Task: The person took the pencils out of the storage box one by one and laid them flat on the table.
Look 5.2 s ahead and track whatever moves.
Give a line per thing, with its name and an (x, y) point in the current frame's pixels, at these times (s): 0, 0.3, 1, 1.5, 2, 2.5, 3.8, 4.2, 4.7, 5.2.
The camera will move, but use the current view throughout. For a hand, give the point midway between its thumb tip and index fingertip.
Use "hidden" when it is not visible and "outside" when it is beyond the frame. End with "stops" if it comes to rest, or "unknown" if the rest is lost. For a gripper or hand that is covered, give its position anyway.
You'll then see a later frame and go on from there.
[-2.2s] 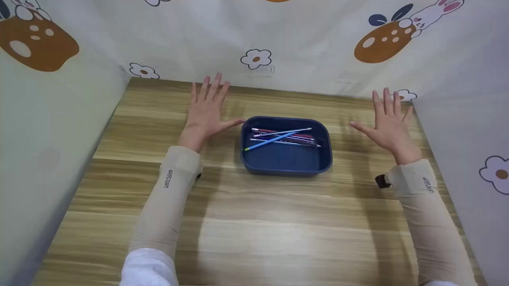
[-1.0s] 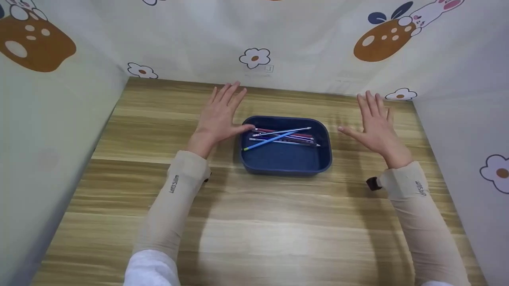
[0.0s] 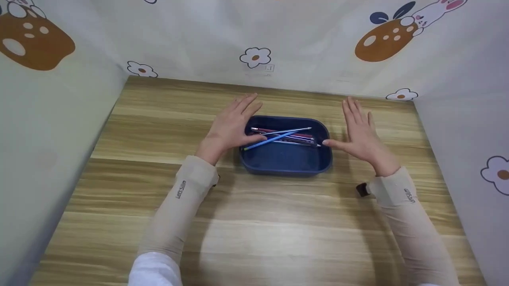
light blue pencil: (270, 140) (270, 140) (270, 140) (270, 140) (270, 140) (272, 139) (280, 140) (284, 137) (283, 133) (271, 127)
left hand: (260, 123) (264, 126) (274, 134) (275, 139) (273, 142) (270, 142) (268, 144) (269, 141) (267, 136) (255, 129)
right hand: (332, 124) (326, 129) (317, 142) (312, 145) unknown

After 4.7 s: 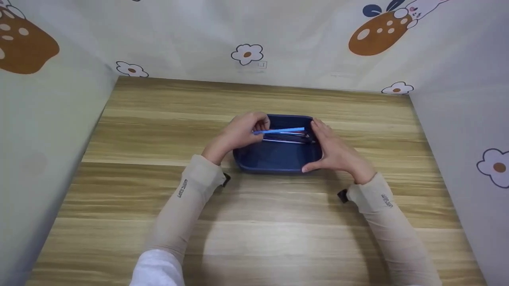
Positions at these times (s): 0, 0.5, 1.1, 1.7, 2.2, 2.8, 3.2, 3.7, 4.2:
light blue pencil: (277, 131) (265, 125) (244, 124) (224, 127) (209, 133) (203, 136) (202, 140) stops
left hand: (260, 135) (248, 128) (229, 127) (211, 129) (197, 135) (192, 137) stops

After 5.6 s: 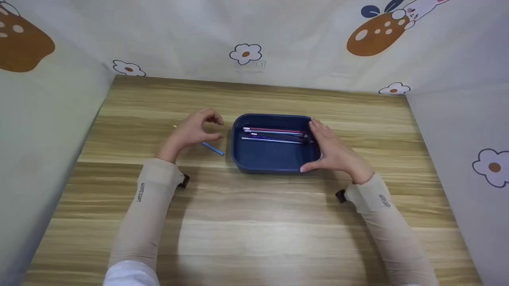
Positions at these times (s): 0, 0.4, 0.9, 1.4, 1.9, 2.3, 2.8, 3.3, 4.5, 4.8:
left hand: (218, 133) (228, 132) (241, 134) (252, 136) (262, 138) (265, 141) (266, 147) stops

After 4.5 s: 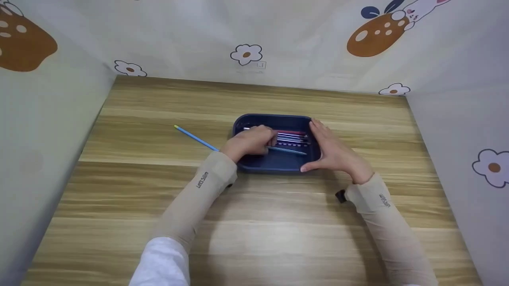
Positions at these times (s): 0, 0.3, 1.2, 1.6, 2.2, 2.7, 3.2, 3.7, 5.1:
gray-green pencil: (276, 149) (276, 148) (280, 140) (276, 140) (258, 132) (236, 126) (214, 118) (204, 124) (203, 130)
left hand: (264, 149) (264, 148) (264, 142) (261, 138) (238, 129) (219, 125) (196, 118) (193, 123) (195, 130)

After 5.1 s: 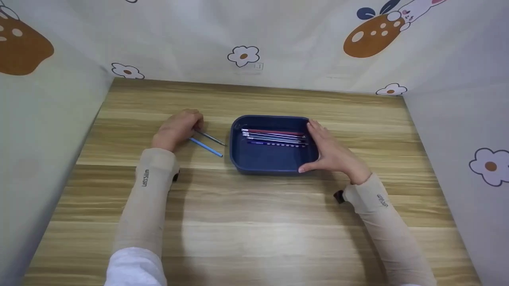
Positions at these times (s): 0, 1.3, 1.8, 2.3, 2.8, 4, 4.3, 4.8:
left hand: (193, 132) (220, 120) (237, 123) (252, 131) (261, 141) (262, 149) (260, 148) (256, 149)

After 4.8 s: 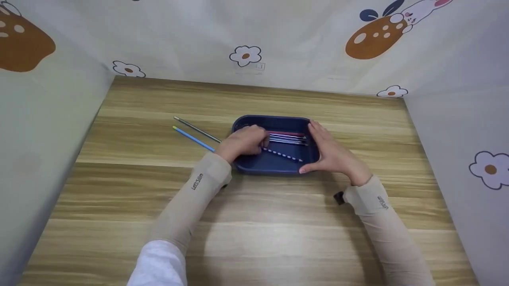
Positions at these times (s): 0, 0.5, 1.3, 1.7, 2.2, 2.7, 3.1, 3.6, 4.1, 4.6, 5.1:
purple dotted pencil: (275, 153) (276, 148) (276, 138) (269, 133) (251, 125) (229, 119) (213, 121) (194, 135) (187, 150) stops
left hand: (257, 149) (256, 143) (254, 134) (246, 129) (228, 121) (208, 120) (193, 122) (173, 133) (167, 146) (172, 149) (173, 144)

